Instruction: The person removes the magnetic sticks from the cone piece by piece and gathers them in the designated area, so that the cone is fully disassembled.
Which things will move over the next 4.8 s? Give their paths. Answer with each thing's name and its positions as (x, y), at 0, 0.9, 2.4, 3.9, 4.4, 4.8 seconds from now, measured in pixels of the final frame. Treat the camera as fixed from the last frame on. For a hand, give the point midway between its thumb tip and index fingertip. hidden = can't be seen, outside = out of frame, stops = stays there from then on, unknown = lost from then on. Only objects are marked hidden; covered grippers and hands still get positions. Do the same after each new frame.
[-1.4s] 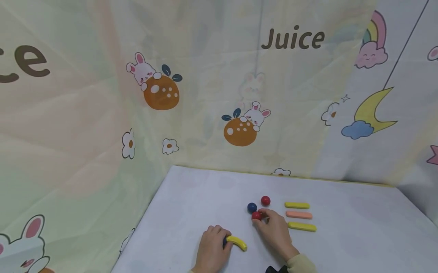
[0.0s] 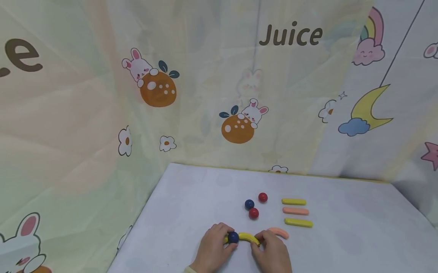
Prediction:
curved yellow magnetic stick: (250, 237) (280, 244) stops
dark blue magnetic ball: (233, 237) (231, 233) (251, 245) (263, 207) stops
curved yellow magnetic stick: (225, 240) (223, 237) (236, 240) (241, 244) stops
left hand: (238, 240) (235, 237) (236, 237) (238, 245) (237, 241) (227, 233)
right hand: (255, 244) (285, 249) (251, 249) (266, 208) (266, 210) (251, 238)

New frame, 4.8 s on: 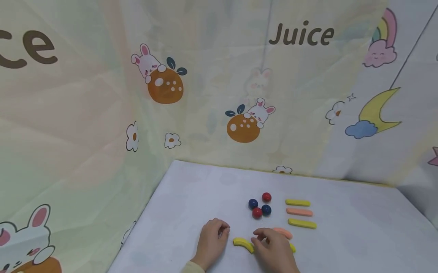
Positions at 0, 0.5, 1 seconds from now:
curved yellow magnetic stick: (244, 243) (248, 246) (280, 256)
right hand: (255, 238) (254, 252) (285, 261)

